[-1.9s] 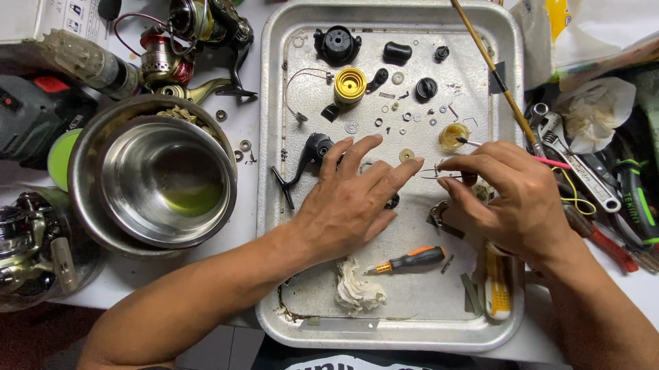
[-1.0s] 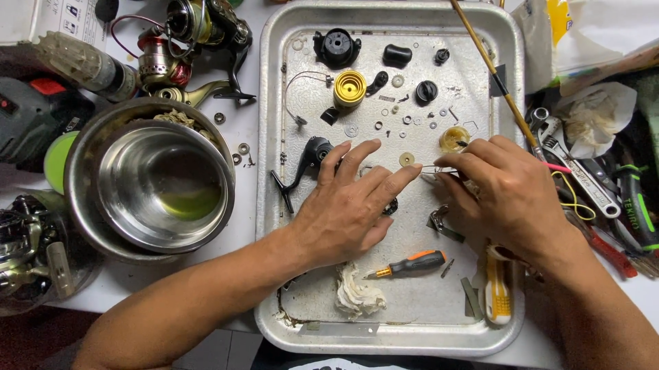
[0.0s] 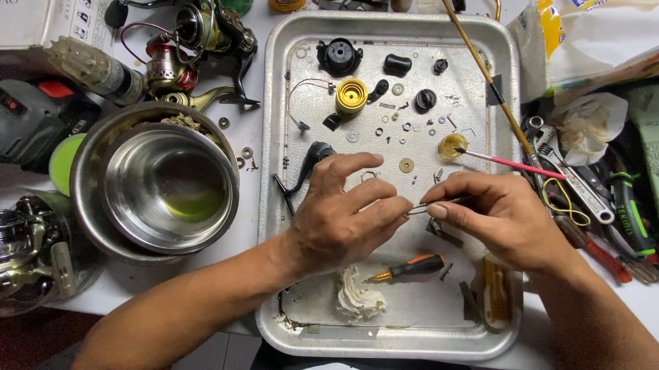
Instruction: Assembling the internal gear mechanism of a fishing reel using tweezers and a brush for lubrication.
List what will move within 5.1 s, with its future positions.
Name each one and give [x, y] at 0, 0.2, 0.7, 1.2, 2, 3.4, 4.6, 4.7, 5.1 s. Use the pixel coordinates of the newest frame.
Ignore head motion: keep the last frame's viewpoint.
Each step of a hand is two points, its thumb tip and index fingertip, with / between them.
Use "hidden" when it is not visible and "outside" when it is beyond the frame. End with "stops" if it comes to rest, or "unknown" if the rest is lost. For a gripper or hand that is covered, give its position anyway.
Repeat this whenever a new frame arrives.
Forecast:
metal tweezers: [432, 206] [430, 210] [446, 200] [434, 209] [416, 255] [437, 222] [417, 209] [417, 209] [411, 211]
left hand: [409, 210]/[404, 206] [407, 218]/[403, 217] [401, 214]/[401, 200] [399, 211]/[403, 205] [400, 213]/[398, 195] [403, 232]/[414, 226] [390, 229]/[408, 164] [389, 228]/[406, 164] [387, 223]/[409, 166]
right hand: [434, 214]/[424, 205] [431, 215]/[421, 210] [449, 209]/[447, 195] [434, 216]/[432, 201] [422, 260]/[420, 252] [435, 232]/[434, 214] [422, 211]/[417, 202] [421, 211]/[418, 203] [404, 222]/[407, 205]

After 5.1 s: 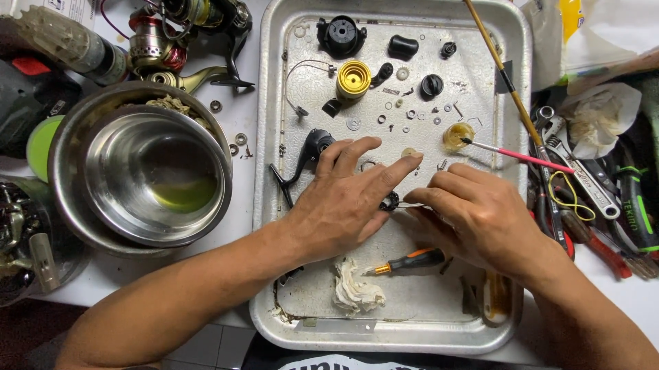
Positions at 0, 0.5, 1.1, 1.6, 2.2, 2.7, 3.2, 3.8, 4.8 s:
left hand: [388, 216]/[414, 157] [387, 214]/[416, 158] [388, 211]/[419, 160] [385, 209]/[420, 161] [386, 208]/[422, 163] [386, 209]/[421, 164] [393, 205]/[425, 166] stops
right hand: [407, 216]/[411, 198] [403, 215]/[410, 200] [410, 212]/[412, 198] [409, 216]/[413, 198] [408, 214]/[413, 199] [411, 215]/[411, 200] [413, 215]/[422, 206] [411, 213]/[427, 213] [414, 212]/[426, 214]

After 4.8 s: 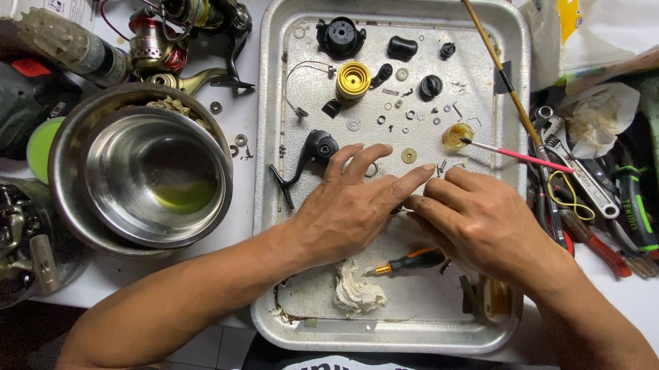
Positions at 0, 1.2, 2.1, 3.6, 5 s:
metal tweezers: [409, 210] [453, 174] [439, 173] [443, 205] [428, 200]
left hand: [395, 201]/[425, 168] [386, 215]/[427, 167] [395, 217]/[418, 159] [403, 207]/[414, 208] [395, 228]/[415, 171]
right hand: [414, 212]/[426, 214] [448, 182]/[452, 168] [430, 181]/[438, 167] [438, 214]/[444, 194] [426, 205]/[425, 190]

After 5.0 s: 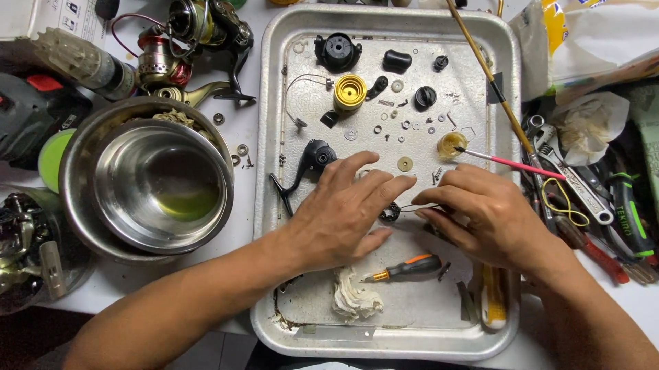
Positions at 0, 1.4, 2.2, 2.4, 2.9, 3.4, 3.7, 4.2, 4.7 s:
metal tweezers: [422, 208] [435, 214] [441, 218] [441, 215] [437, 214] stops
left hand: [391, 235]/[409, 180] [392, 227]/[406, 172] [398, 235]/[398, 166] [397, 235]/[384, 165] [402, 231]/[383, 174] stops
right hand: [421, 212]/[420, 198] [443, 219]/[432, 210] [450, 222]/[436, 212] [450, 220]/[446, 210] [435, 219]/[439, 205] [433, 217]/[437, 205] [434, 218]/[440, 206] [431, 216]/[435, 206] [429, 217]/[434, 205]

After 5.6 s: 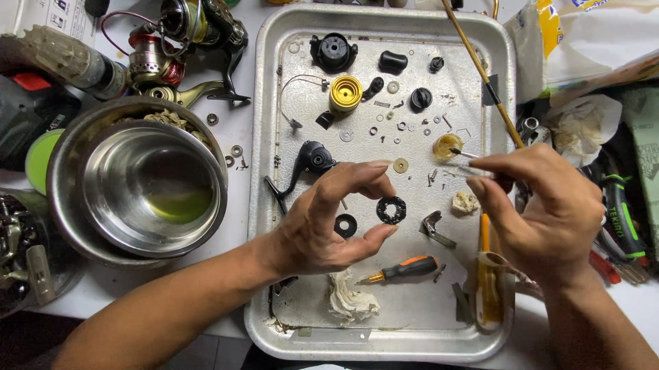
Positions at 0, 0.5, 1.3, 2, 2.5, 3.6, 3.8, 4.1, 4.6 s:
metal tweezers: [468, 173] [432, 176] [430, 177] [436, 184] [435, 196] [437, 211] [436, 221] stops
black roller bearing ring: [390, 210] [385, 192] [386, 194] [392, 205] [388, 208] [385, 214] stops
left hand: [393, 229]/[376, 169] [385, 209]/[364, 142] [388, 212]/[370, 146] [391, 220]/[398, 159] [384, 226]/[405, 170] [390, 220]/[395, 195] [400, 226]/[404, 211] [401, 222]/[405, 217] [394, 216]/[404, 214]
right hand: [469, 177]/[477, 165] [429, 184]/[433, 171] [424, 185]/[429, 169] [432, 191]/[436, 178] [433, 202]/[436, 193] [435, 217]/[437, 203] [439, 226]/[441, 211] [430, 229]/[435, 214] [429, 225]/[435, 210]

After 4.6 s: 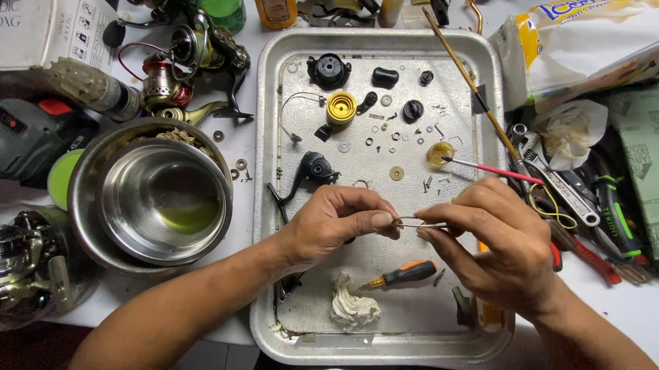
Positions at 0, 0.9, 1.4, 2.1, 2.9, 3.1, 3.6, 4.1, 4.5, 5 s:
metal tweezers: [424, 223] [430, 210] [409, 213] [417, 206] [426, 220] [427, 221] [422, 221] stops
left hand: [388, 220]/[398, 219] [377, 209]/[388, 189] [386, 247]/[396, 180] [375, 228]/[405, 186] [386, 235]/[401, 192] [389, 238]/[401, 192] [389, 240]/[395, 184] stops
right hand: [419, 227]/[425, 212] [428, 216]/[432, 202] [408, 217]/[410, 206] [419, 211]/[419, 199] [431, 226]/[426, 214] [433, 225]/[432, 216] [423, 226]/[420, 214] stops

